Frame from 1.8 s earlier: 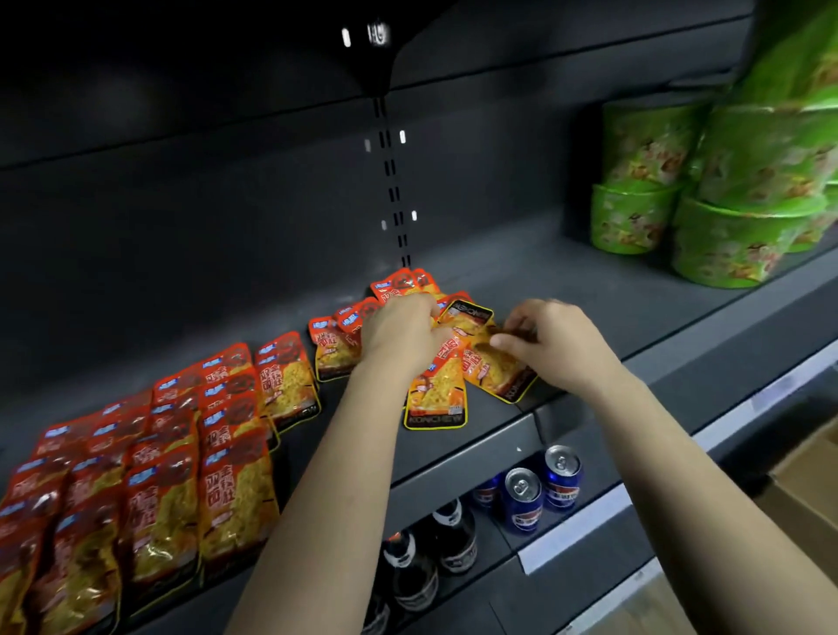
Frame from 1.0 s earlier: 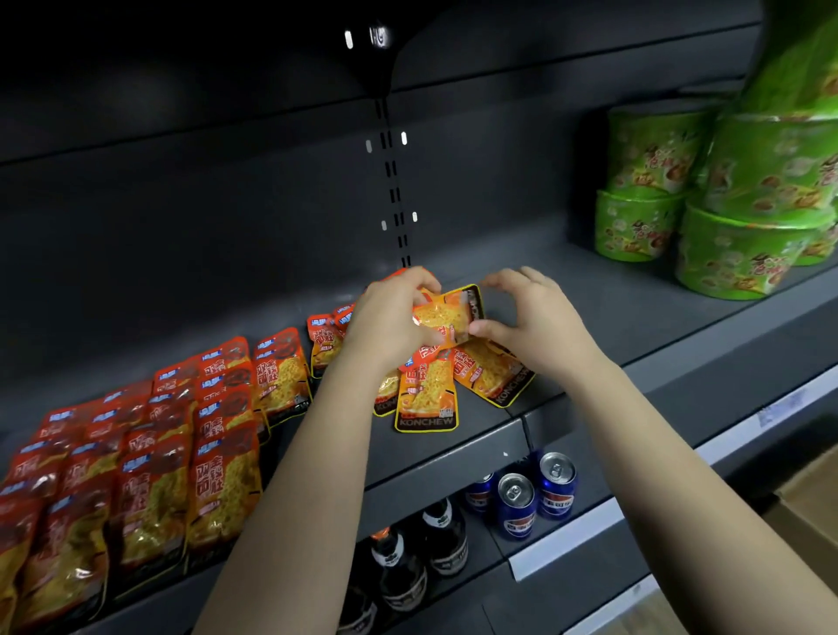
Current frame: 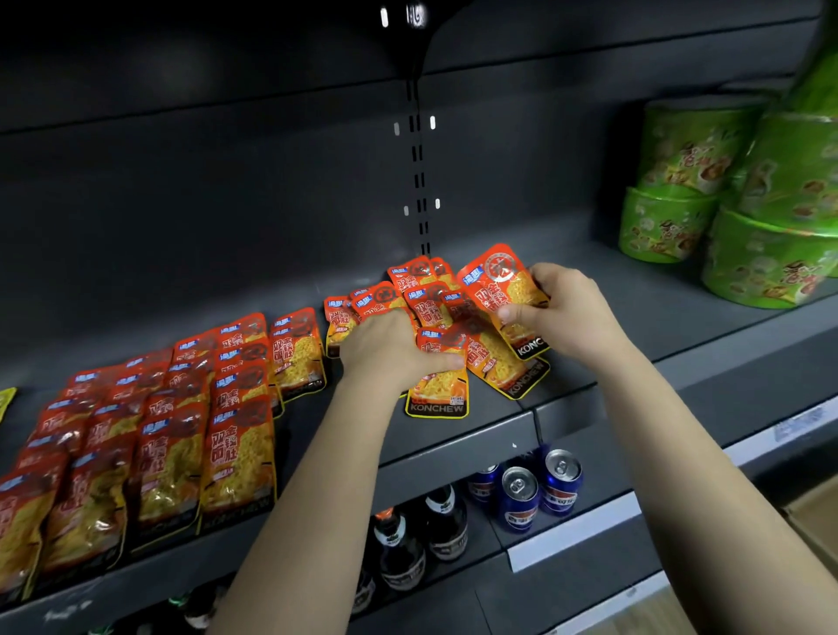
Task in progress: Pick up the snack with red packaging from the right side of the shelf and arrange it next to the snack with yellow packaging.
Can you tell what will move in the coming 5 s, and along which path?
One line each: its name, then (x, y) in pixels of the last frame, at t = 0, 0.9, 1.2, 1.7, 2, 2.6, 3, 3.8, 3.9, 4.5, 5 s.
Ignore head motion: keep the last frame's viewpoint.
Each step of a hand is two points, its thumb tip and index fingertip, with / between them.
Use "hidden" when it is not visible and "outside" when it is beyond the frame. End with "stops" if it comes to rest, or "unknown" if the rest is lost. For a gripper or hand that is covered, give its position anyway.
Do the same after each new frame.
red Konchew snack packet: (505, 300) (494, 307) (435, 323) (342, 356) (319, 364) (305, 378) (298, 385) (290, 373) (289, 372) (283, 363) (283, 363)
red Konchew snack packet: (439, 373) (420, 354) (337, 362) (177, 397) (129, 414) (91, 420) (92, 421) (177, 399) (176, 403) (293, 418) (273, 430)
left hand: (465, 356)/(407, 348) (451, 349)/(415, 319) (369, 361)/(335, 346) (215, 408)/(188, 403) (173, 420)/(148, 414) (139, 428)/(119, 413) (143, 421)/(124, 408) (208, 380)/(225, 359) (214, 384)/(227, 365) (171, 425)/(160, 391) (176, 423)/(167, 395)
right hand: (494, 312)/(516, 301) (486, 320)/(502, 309) (436, 346)/(448, 324) (346, 380)/(352, 365) (306, 363)/(328, 340) (295, 364)/(323, 353) (290, 375)/(320, 378) (209, 396)/(210, 366) (206, 398)/(211, 367) (300, 395)/(319, 381) (297, 403)/(318, 408)

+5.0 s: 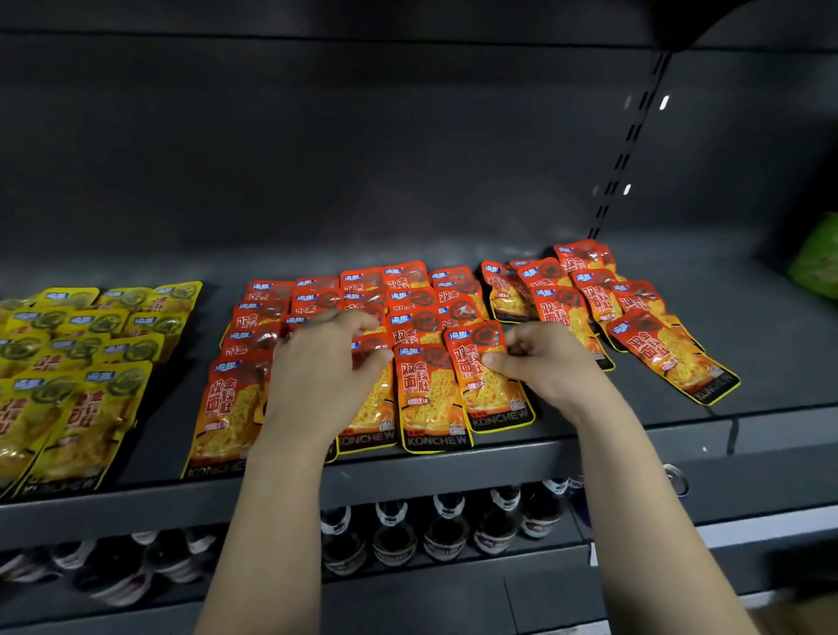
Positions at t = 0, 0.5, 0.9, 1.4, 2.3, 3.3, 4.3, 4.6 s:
red Konchew snack packet: (487, 377) (486, 377) (512, 370) stops
red Konchew snack packet: (571, 323) (571, 323) (571, 323) (571, 323) (594, 311) (694, 303) (663, 303) (612, 306)
red Konchew snack packet: (541, 275) (541, 275) (541, 275) (541, 275) hidden (554, 304) (481, 279) (442, 289)
left hand: (391, 348)/(379, 321) (401, 347)/(391, 320) (478, 322)/(469, 297) (564, 300)/(534, 288) (605, 310)/(571, 289) (593, 293)/(526, 299) (502, 280)/(484, 266) (465, 287)/(455, 282)
right hand: (482, 357)/(506, 366) (481, 358)/(506, 338) (549, 326)/(566, 321) (626, 327)/(644, 319) (628, 302)/(632, 291) (677, 297)/(668, 291) (648, 292)/(640, 288) (596, 297)/(594, 288)

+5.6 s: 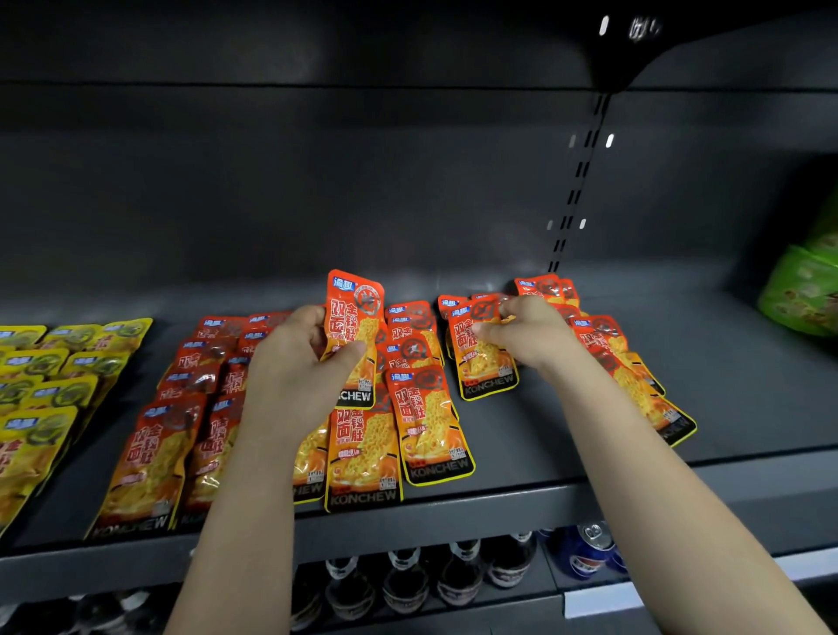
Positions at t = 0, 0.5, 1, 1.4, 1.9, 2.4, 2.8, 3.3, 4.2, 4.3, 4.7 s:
red Konchew snack packet: (481, 348) (472, 351) (469, 353) (468, 353) (465, 340) (462, 327) (462, 327) (462, 327) (462, 327) (462, 327) hidden
red Konchew snack packet: (352, 339) (359, 340) (370, 336) (388, 329) (458, 330) (517, 340) (491, 371) (478, 380) (483, 391) stops
red Konchew snack packet: (497, 309) (497, 309) (497, 309) (497, 309) (497, 309) (497, 309) (497, 309) (497, 309) (497, 309) (497, 309) (509, 323)
left hand: (364, 338)/(356, 332) (371, 342)/(363, 333) (381, 336)/(373, 330) (399, 329)/(388, 325) (468, 344)/(455, 319) (477, 342)/(467, 333) (387, 352)/(372, 333) (375, 347)/(358, 320) (444, 334)/(433, 320) (475, 324)/(462, 318) (519, 325)/(479, 288)
right hand: (474, 323)/(493, 324) (465, 333)/(506, 334) (462, 337)/(506, 345) (468, 326)/(496, 346) (489, 286)/(485, 311) (500, 336)/(506, 316) (474, 351)/(493, 329) (463, 366)/(481, 339) (497, 339)/(513, 340) (510, 343)/(523, 343) (558, 345)/(571, 347)

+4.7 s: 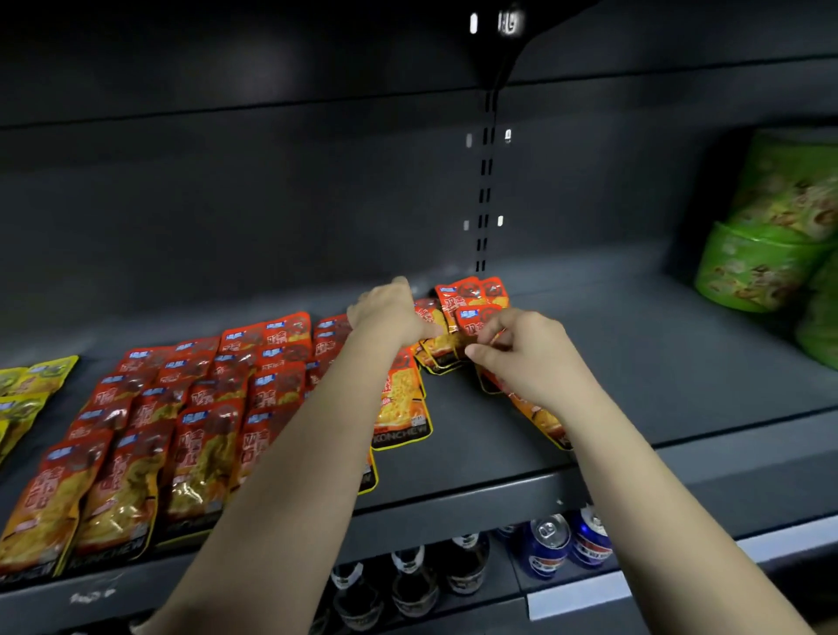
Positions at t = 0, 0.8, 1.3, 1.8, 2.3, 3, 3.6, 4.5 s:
red Konchew snack packet: (435, 327) (445, 324) (445, 301) (464, 292) (487, 306) (489, 314) (495, 321) (489, 344)
red Konchew snack packet: (435, 363) (435, 363) (435, 363) (435, 363) (434, 339) (444, 330) (453, 337) (362, 352)
left hand: (441, 328)/(404, 295) (465, 324)/(419, 287) (456, 302)/(416, 256) (436, 275)/(420, 261) (436, 347)/(389, 304) (449, 346)/(425, 287) (452, 336)/(452, 310) (380, 340)/(369, 321)
right hand: (467, 347)/(481, 348) (480, 342)/(493, 346) (466, 298)/(480, 283) (455, 298)/(459, 284) (474, 308)/(483, 298) (472, 316)/(484, 308) (477, 318)/(492, 312) (471, 326)/(480, 321)

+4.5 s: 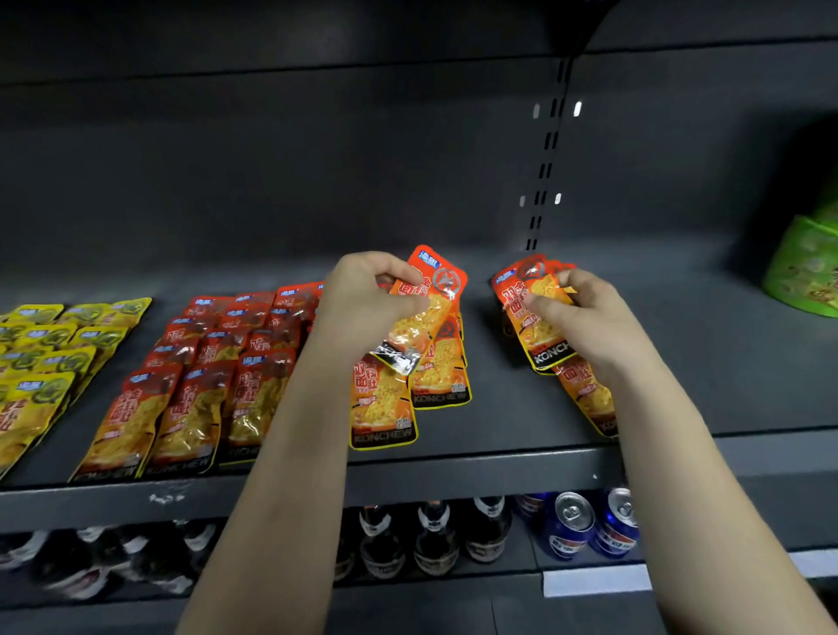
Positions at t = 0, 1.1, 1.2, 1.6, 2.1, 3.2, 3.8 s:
red Konchew snack packet: (540, 318) (440, 381) (438, 385) (443, 391) (439, 391) (437, 394) (439, 403)
red Konchew snack packet: (419, 310) (282, 329) (277, 327) (281, 334) (287, 339) (274, 336) (418, 336)
left hand: (433, 303)/(424, 284) (298, 333)/(296, 317) (288, 333)/(288, 315) (295, 339)/(292, 320) (300, 342)/(299, 324) (289, 332)/(282, 315) (423, 331)/(413, 309)
right hand: (523, 300)/(532, 295) (435, 359)/(453, 351) (433, 361)/(453, 356) (435, 366)/(460, 364) (437, 361)/(457, 365) (445, 349)/(474, 358) (438, 319)/(431, 316)

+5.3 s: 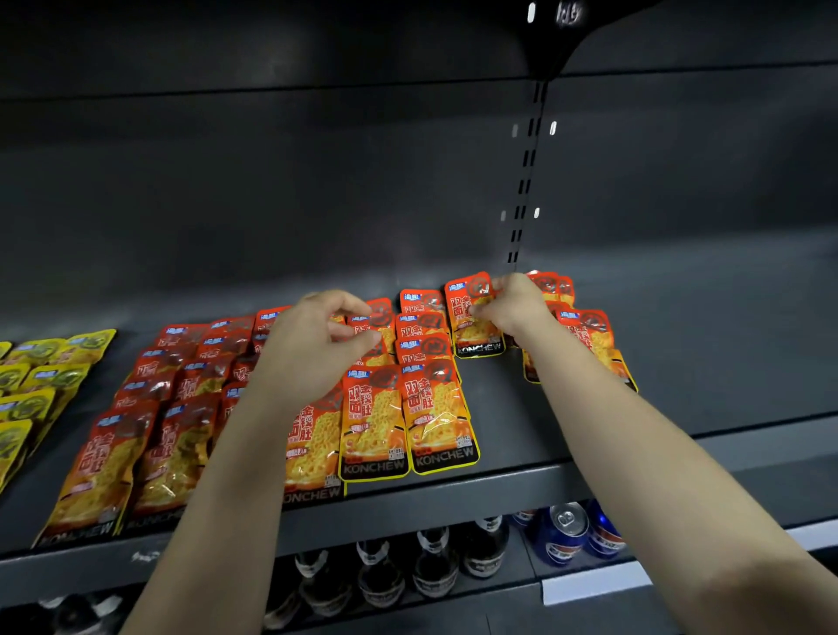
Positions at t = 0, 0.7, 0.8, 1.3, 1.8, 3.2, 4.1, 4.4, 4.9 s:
red Konchew snack packet: (621, 372) (621, 372) (621, 372) (621, 372) (602, 396) (571, 370) (463, 336) (467, 337) (467, 346)
red Konchew snack packet: (591, 331) (591, 331) (591, 331) (591, 331) (591, 331) (591, 331) (589, 352) (586, 348) (557, 333)
left hand: (379, 331)/(373, 314) (387, 335)/(381, 316) (387, 336)/(381, 318) (408, 353)/(406, 333) (507, 387)/(505, 361) (555, 352)/(555, 342) (464, 338)/(443, 344) (467, 338)/(447, 344) (452, 348)/(437, 342)
right hand: (467, 310)/(483, 303) (475, 313)/(489, 289) (482, 314)/(491, 287) (478, 293)/(496, 282) (593, 376)/(601, 364) (555, 368)/(547, 345) (579, 343)/(629, 350) (575, 345)/(620, 334) (568, 331)/(580, 291)

